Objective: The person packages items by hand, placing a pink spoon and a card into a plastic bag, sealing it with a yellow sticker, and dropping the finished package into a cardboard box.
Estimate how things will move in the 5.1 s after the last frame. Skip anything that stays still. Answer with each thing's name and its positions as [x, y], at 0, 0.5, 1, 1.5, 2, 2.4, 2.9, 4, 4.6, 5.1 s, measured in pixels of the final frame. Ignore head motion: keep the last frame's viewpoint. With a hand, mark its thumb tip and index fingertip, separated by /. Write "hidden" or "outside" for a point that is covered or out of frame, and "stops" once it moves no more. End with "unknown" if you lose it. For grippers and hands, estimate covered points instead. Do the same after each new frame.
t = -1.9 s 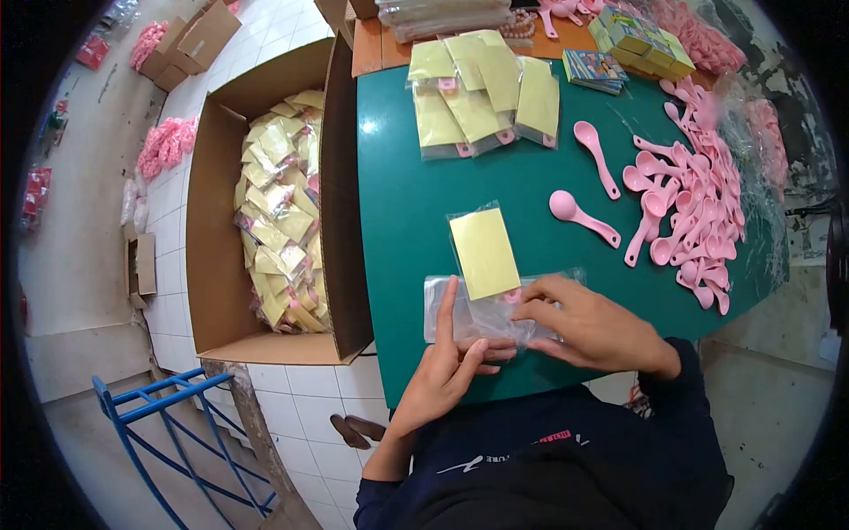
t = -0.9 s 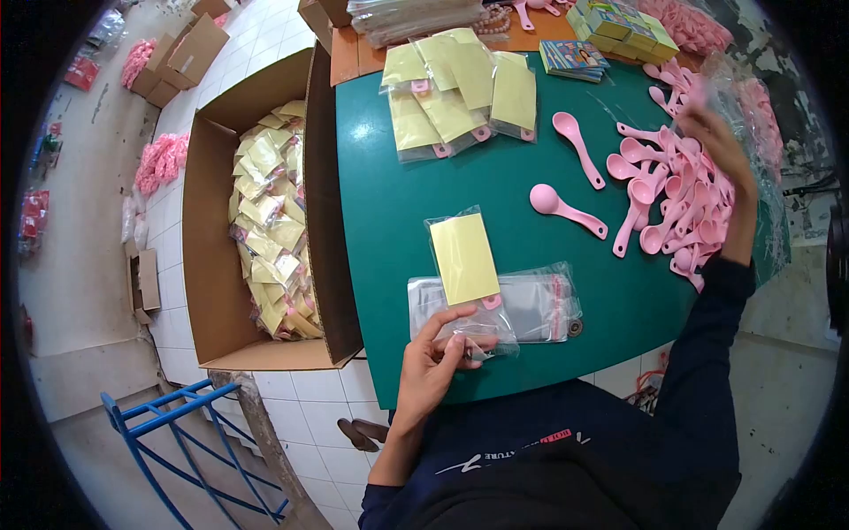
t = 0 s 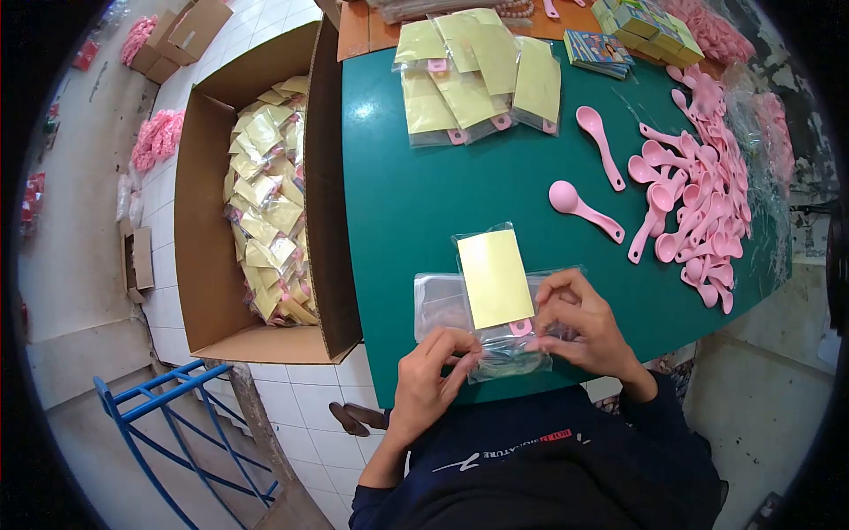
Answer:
clear packet with yellow card and pink spoon: [497, 291] [497, 286] [494, 289] [522, 173] [516, 26] stops
pink plastic spoon: [584, 211] [584, 211] [584, 211] [584, 213] [583, 215] [612, 240] [579, 286] [507, 281] [514, 275] [511, 261]
clear plastic bag: hidden hidden hidden [509, 306] [511, 307] [513, 299] [531, 297] [521, 272] [541, 265] [543, 254]
picture card with yellow back: hidden hidden hidden hidden hidden hidden [615, 53] [602, 49] [599, 197] [601, 214]
left hand: [475, 354]/[472, 345] [483, 347]/[475, 339] [485, 351]/[475, 322] [479, 293]/[441, 219] [546, 292]/[549, 269] [533, 278]/[521, 258] [549, 289]/[550, 244] [503, 254]/[532, 249] [526, 239]/[532, 246] [525, 227]/[530, 223]
right hand: [533, 342]/[540, 328] [534, 317]/[539, 312] [531, 319]/[529, 292] [576, 197]/[569, 152] [618, 240]/[617, 218] [658, 244]/[654, 230] [628, 269]/[627, 257] [623, 44]/[630, 43] [636, 192]/[624, 169] [636, 203]/[619, 182]

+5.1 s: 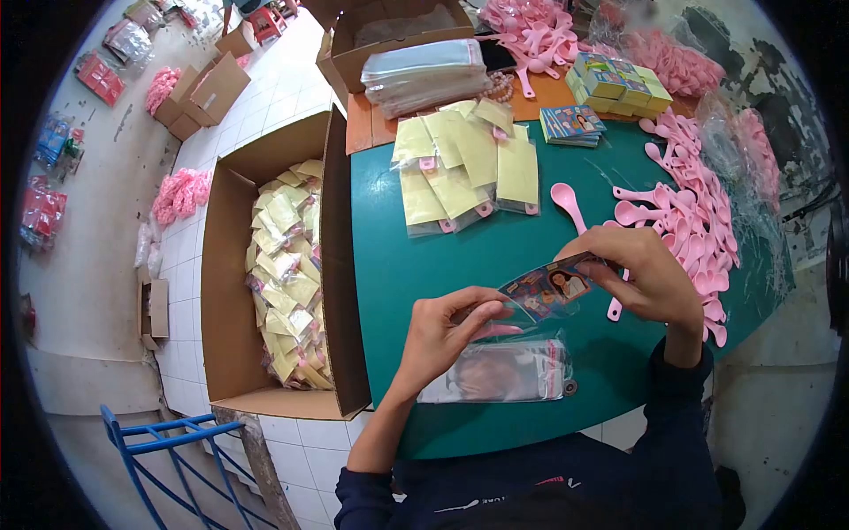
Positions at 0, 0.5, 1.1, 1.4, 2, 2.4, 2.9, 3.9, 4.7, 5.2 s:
pink plastic spoon: [491, 330] [506, 320] [512, 319] [513, 311] [490, 313] [490, 315] [492, 338] [496, 341] [509, 337] [509, 338]
clear plastic bag: [511, 322] [511, 309] [522, 304] [513, 299] [475, 308] [476, 310] [479, 331] [482, 337] [495, 327] [494, 327]
picture card with yellow back: [550, 286] [534, 297] [513, 300] [507, 293] [471, 297] [471, 300] [476, 320] [479, 324] [493, 320] [493, 320]
left hand: [497, 301]/[504, 297] [519, 303]/[515, 280] [492, 352]/[483, 268] [481, 327]/[462, 255] [474, 390]/[451, 346] [474, 391]/[454, 350] [483, 380]/[475, 346] [476, 399]/[472, 382] [489, 380]/[480, 375] [483, 372]/[474, 362]
right hand: [584, 271]/[566, 257] [572, 297]/[561, 284] [554, 294]/[570, 278] [546, 286]/[559, 281] [512, 391]/[508, 372] [499, 397]/[496, 383] [518, 427]/[513, 412] [518, 387]/[522, 368] [530, 352]/[534, 351] [531, 351]/[534, 345]

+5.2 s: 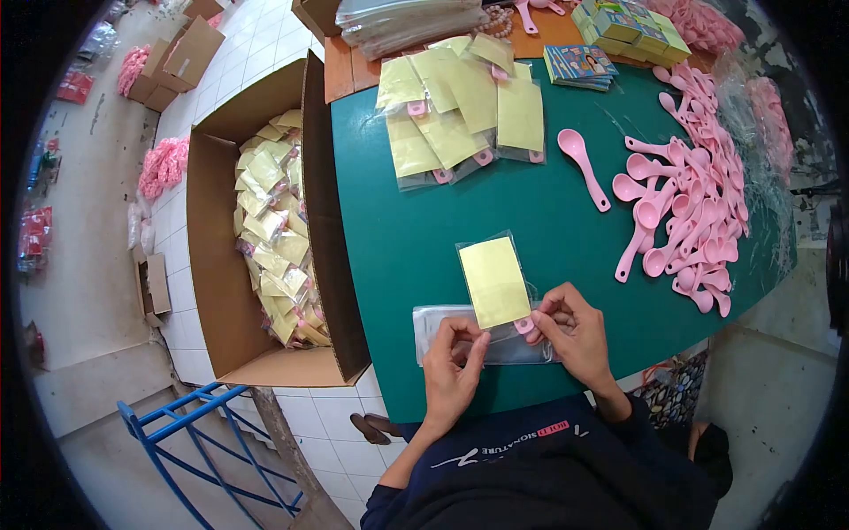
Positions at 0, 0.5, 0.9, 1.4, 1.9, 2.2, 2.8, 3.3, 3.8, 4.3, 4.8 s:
pink plastic spoon: [512, 301] [523, 286] hidden hidden hidden hidden hidden hidden hidden hidden hidden
pink plastic spoon: [584, 166] [584, 166] [584, 167] [596, 259] [585, 274] [568, 285] [503, 306] [482, 298] [514, 324] [509, 344] [500, 295]
clear plastic bag: [496, 288] [500, 269] [481, 95] stops
picture card with yellow back: [495, 281] [499, 262] [480, 91] stops
clear plastic bag: hidden [506, 342] [502, 334] [504, 331] [497, 335] [504, 313] [500, 298] [483, 297] [504, 319] [512, 331] [481, 287]
picture card with yellow back: hidden hidden hidden hidden hidden [594, 59] [583, 62] [550, 160] [517, 313] [503, 330] [475, 283]
left hand: [485, 337]/[476, 326] [491, 327]/[475, 276] [527, 319]/[528, 296] [514, 304]/[508, 293] [502, 310]/[500, 287] [513, 299]/[516, 259] [492, 254]/[532, 254] [473, 234]/[505, 238] [531, 303]/[520, 235] [467, 344]/[452, 279] [468, 353]/[446, 305]
right hand: [536, 315]/[538, 309] [552, 297]/[538, 259] [593, 204]/[600, 175] [639, 257]/[632, 242] [632, 258]/[638, 238] [602, 262]/[615, 230] [603, 40]/[606, 44] [590, 138]/[584, 121] [539, 299]/[544, 279] [549, 332]/[561, 323] [525, 377]/[514, 348]

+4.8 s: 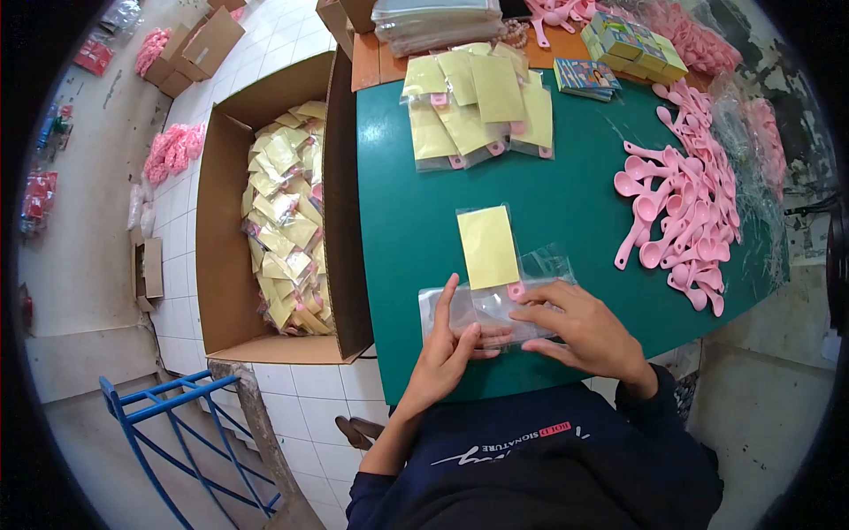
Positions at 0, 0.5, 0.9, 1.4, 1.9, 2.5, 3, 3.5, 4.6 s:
pink plastic spoon: [508, 268] [507, 271] [508, 281] [506, 278] [506, 285] [504, 281] [501, 282] [506, 223] hidden
clear plastic bag: [491, 258] [490, 262] [492, 273] [492, 270] [492, 278] [484, 268] [481, 268] [483, 204] hidden
picture card with yellow back: [488, 246] [486, 250] [488, 260] [488, 253] [488, 259] [483, 255] [480, 255] [482, 190] hidden
left hand: [475, 324]/[454, 279] [476, 344]/[460, 295] [489, 337]/[476, 289] [486, 327]/[502, 320] [477, 343]/[477, 324] [480, 321]/[467, 307] [471, 324]/[462, 311] [461, 259]/[460, 202] [483, 80]/[458, 67]
right hand: [531, 347]/[522, 315] [498, 356]/[498, 339] [512, 367]/[508, 352] [660, 195]/[658, 170] [526, 331]/[527, 315] [526, 295]/[532, 294] [523, 299]/[516, 267] [531, 238]/[528, 189] [492, 85]/[509, 70]

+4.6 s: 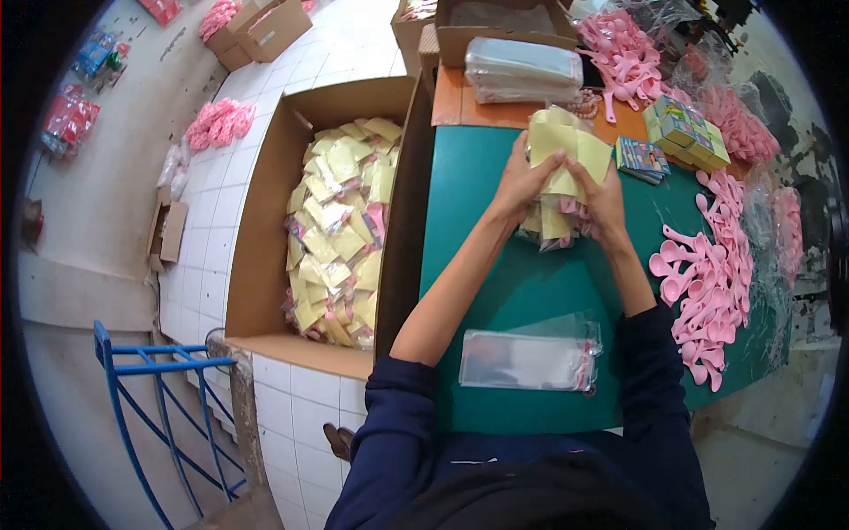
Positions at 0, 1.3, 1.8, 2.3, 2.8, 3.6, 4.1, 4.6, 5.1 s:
bunch of yellow card and spoon packets: [561, 176] [493, 178] [310, 252] [360, 249] hidden hidden hidden hidden hidden
left hand: [563, 153]/[539, 130] [482, 157]/[480, 137] [274, 261]/[261, 235] [396, 275]/[383, 226] [379, 159]/[358, 139] [403, 136]/[401, 121] [416, 140]/[398, 124] [364, 145]/[344, 135] [357, 211]/[347, 185]
right hand: [570, 159]/[584, 145] [494, 166]/[531, 135] [294, 262]/[333, 194] [568, 246]/[577, 210] [566, 255]/[580, 222] [403, 190]/[377, 172] [407, 190]/[397, 182] stops

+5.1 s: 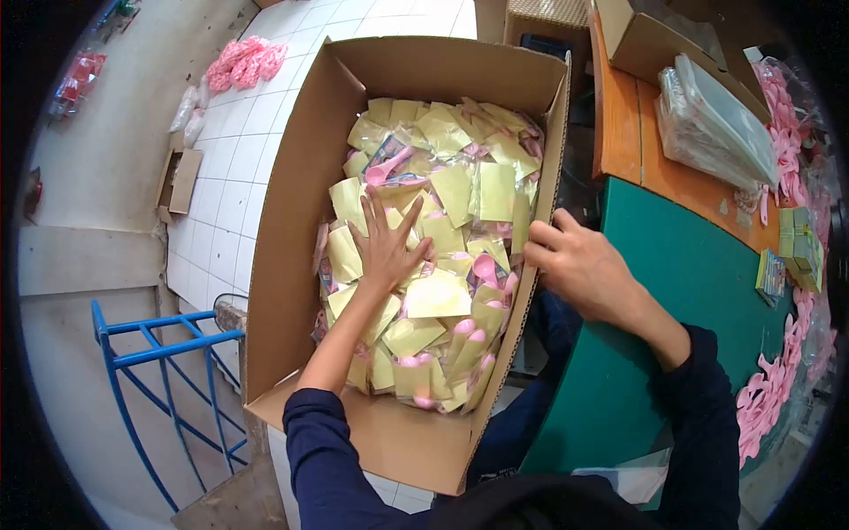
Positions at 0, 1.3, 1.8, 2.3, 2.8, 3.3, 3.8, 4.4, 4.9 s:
left hand: [432, 236]/[420, 195] [357, 308]/[342, 272] [380, 241]/[367, 203] [396, 221]/[379, 185] [382, 185]/[355, 163] [488, 208]/[480, 166] [526, 242]/[517, 192] [509, 304]/[500, 258] [482, 401]/[489, 355]

